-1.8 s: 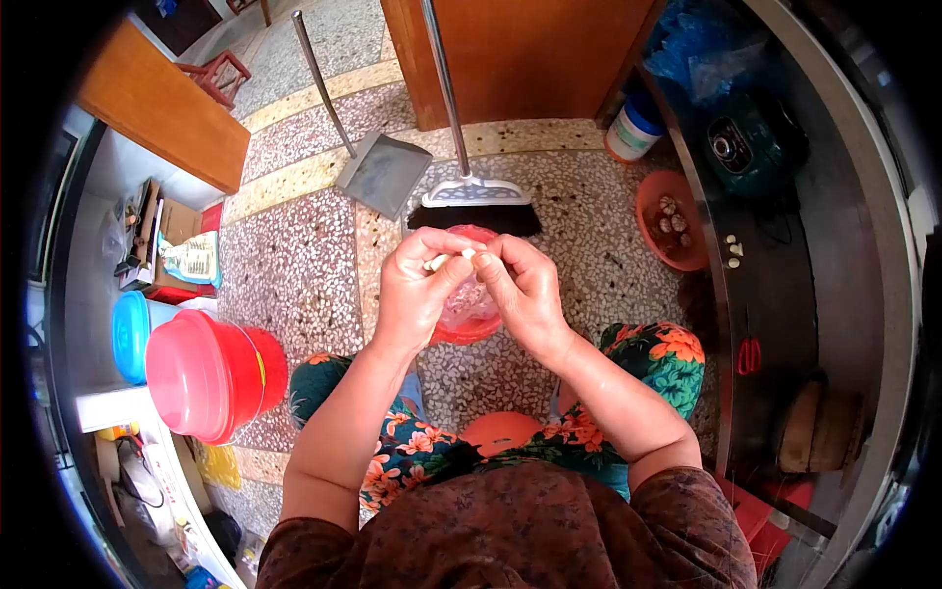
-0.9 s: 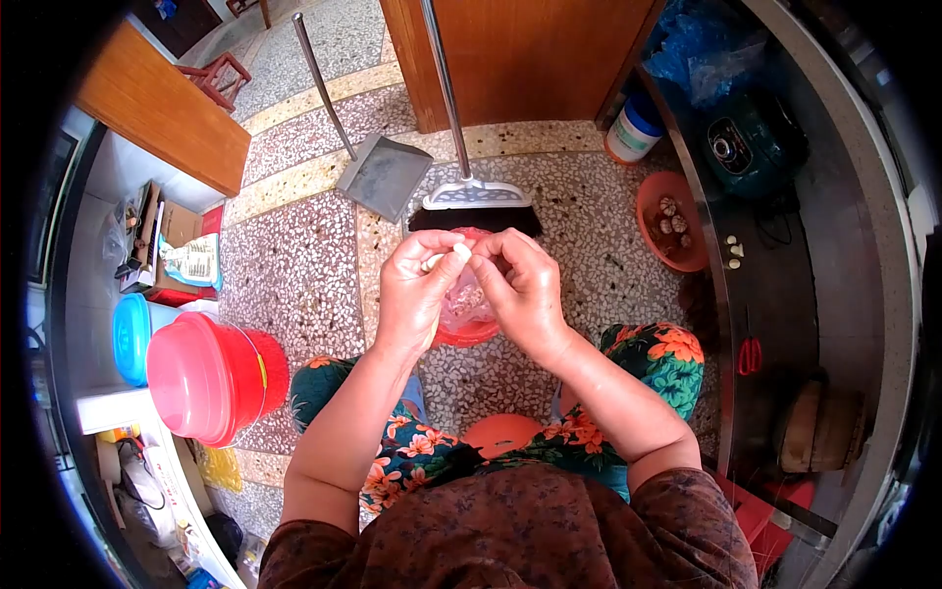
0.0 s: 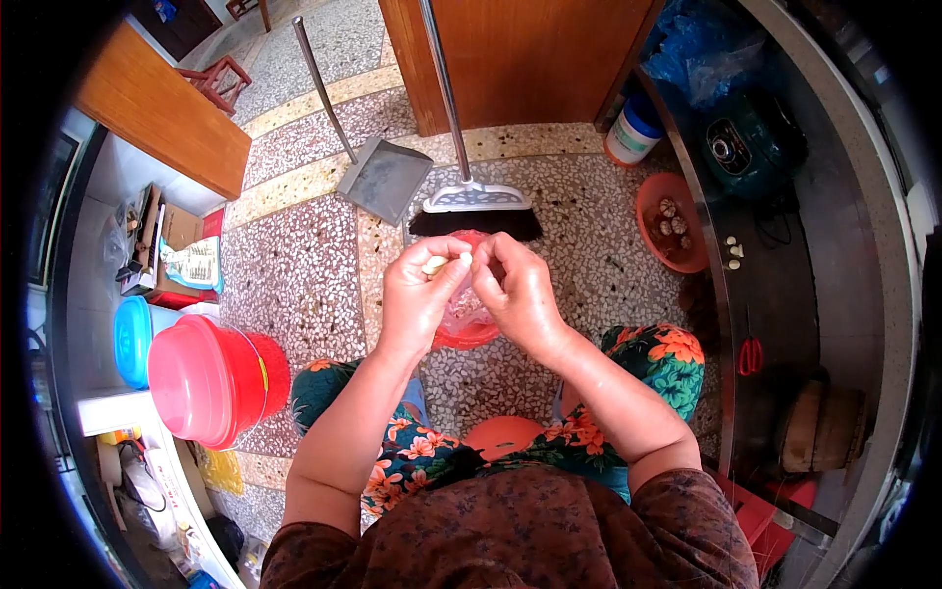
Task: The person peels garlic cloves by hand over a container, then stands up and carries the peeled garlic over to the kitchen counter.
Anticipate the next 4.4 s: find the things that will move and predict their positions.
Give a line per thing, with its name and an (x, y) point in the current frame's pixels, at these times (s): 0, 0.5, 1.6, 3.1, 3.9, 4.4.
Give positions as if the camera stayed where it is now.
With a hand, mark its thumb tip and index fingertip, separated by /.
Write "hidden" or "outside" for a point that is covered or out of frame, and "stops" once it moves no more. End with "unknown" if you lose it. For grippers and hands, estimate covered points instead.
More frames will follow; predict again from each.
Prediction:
left hand: (464, 260)/(463, 248) (445, 250)/(454, 238) (457, 264)/(464, 260) stops
right hand: (477, 266)/(486, 262) (470, 267)/(477, 254) (469, 268)/(477, 273) (478, 254)/(469, 262) stops

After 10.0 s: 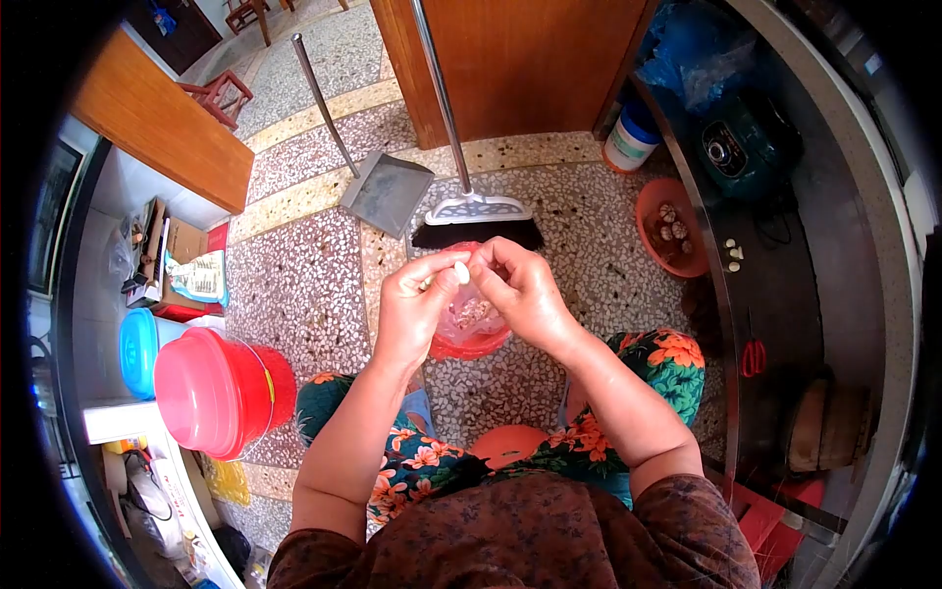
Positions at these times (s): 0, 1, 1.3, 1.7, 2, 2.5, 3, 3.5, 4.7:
left hand: (461, 272)/(466, 258) (460, 274)/(465, 260) (452, 273)/(462, 261) (451, 271)/(461, 259) (454, 274)/(466, 257) (453, 279)/(461, 269) (461, 281)/(460, 273) (455, 286)/(452, 276) (458, 294)/(455, 283)

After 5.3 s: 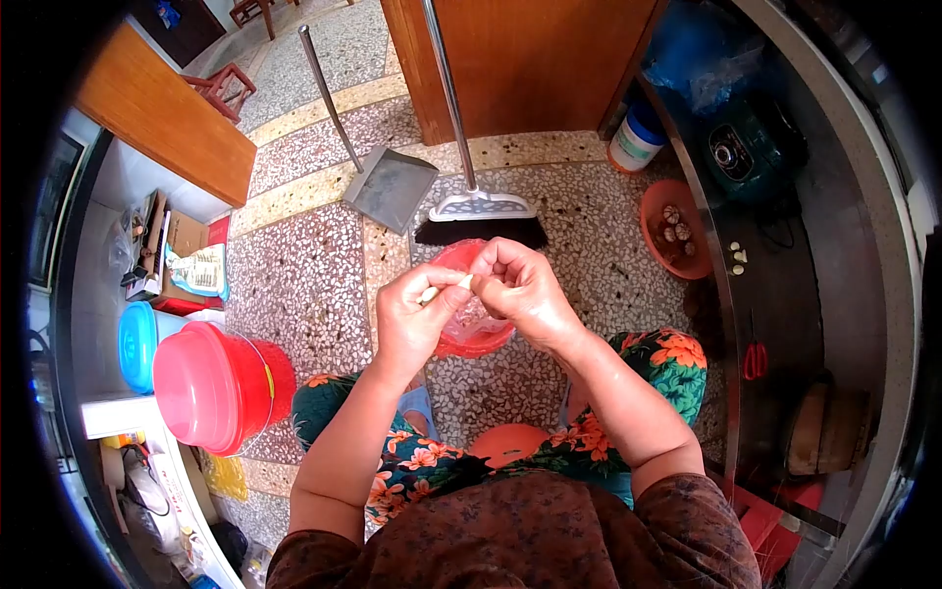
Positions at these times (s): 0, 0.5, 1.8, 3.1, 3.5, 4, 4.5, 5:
garlic clove: (465, 281) (468, 282) (433, 266) hidden hidden hidden hidden hidden
left hand: (464, 289)/(463, 281) (465, 287)/(462, 280) (421, 264)/(436, 252) (383, 293)/(389, 292) (389, 282)/(396, 284) (432, 271)/(438, 269) (468, 286)/(467, 274) (459, 282)/(455, 268)
right hand: (474, 280)/(478, 280) (473, 278)/(480, 280) (484, 266)/(484, 274) (488, 294)/(487, 294) (485, 289)/(483, 287) (478, 282)/(470, 280) stops

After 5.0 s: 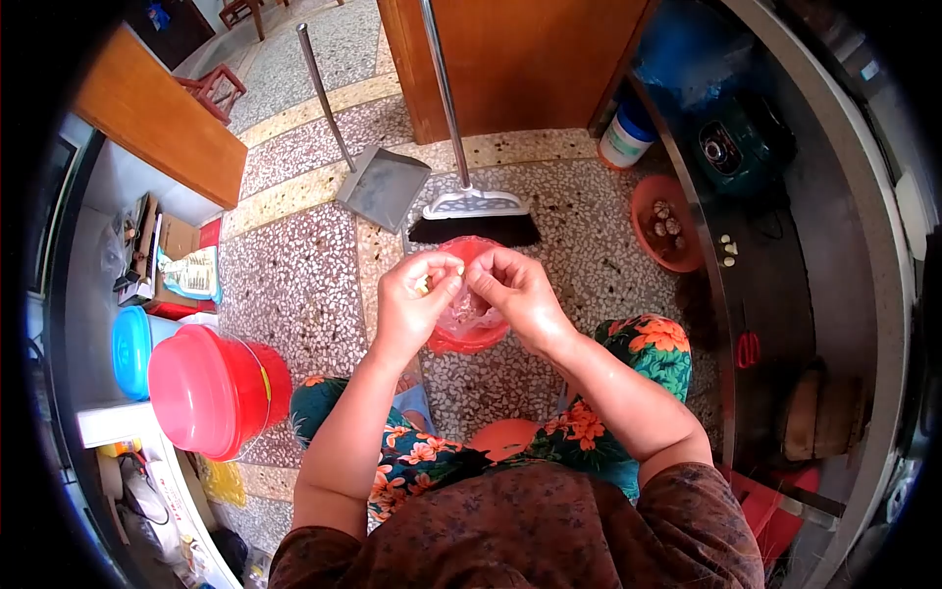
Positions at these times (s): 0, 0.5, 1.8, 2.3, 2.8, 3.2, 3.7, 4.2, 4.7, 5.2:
left hand: (457, 276)/(454, 262) (459, 286)/(456, 279) (460, 283)/(456, 276) (463, 287)/(460, 280) (462, 287)/(458, 281) (465, 292)/(459, 283) (465, 292)/(459, 284) (462, 284)/(456, 278) (461, 280)/(458, 277) (437, 270)/(438, 265)

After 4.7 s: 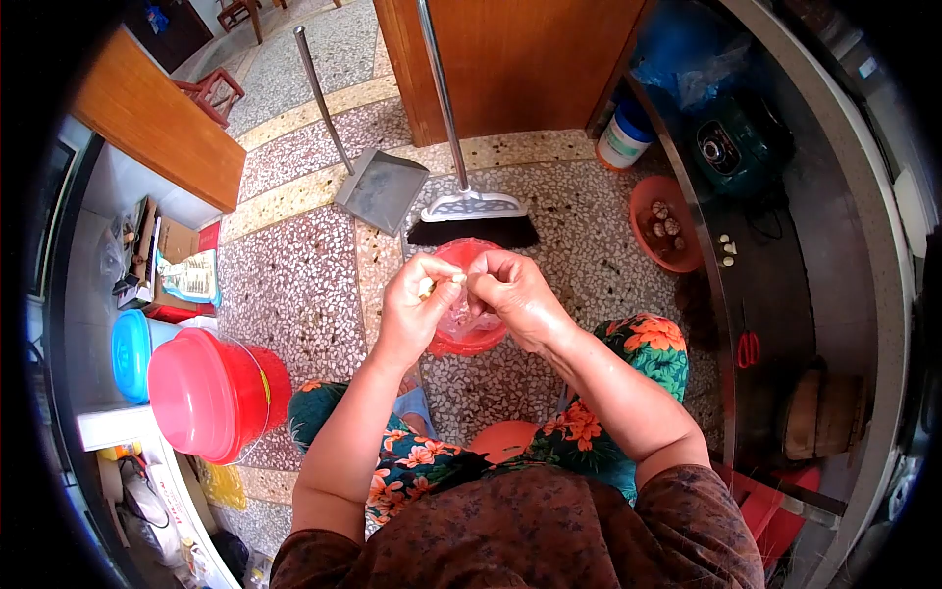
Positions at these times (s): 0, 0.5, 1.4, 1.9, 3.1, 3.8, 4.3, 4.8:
garlic clove: (458, 277) (442, 274) (390, 265) (392, 275) (436, 269) stops
handful of peeled garlic cloves: (425, 290) hidden hidden hidden hidden (410, 282) stops
left hand: (459, 282)/(455, 278) (435, 272)/(435, 267) (385, 267)/(388, 262) (389, 277)/(392, 276) (433, 273)/(436, 267) (444, 269)/(442, 259) (440, 278)/(439, 271) (439, 274)/(437, 268)
right hand: (468, 279)/(471, 288) (454, 286)/(457, 291) (478, 292)/(476, 289) (481, 291)/(478, 288) (441, 281)/(445, 278) (454, 267)/(457, 265) (459, 273)/(465, 268) (453, 273)/(455, 267)

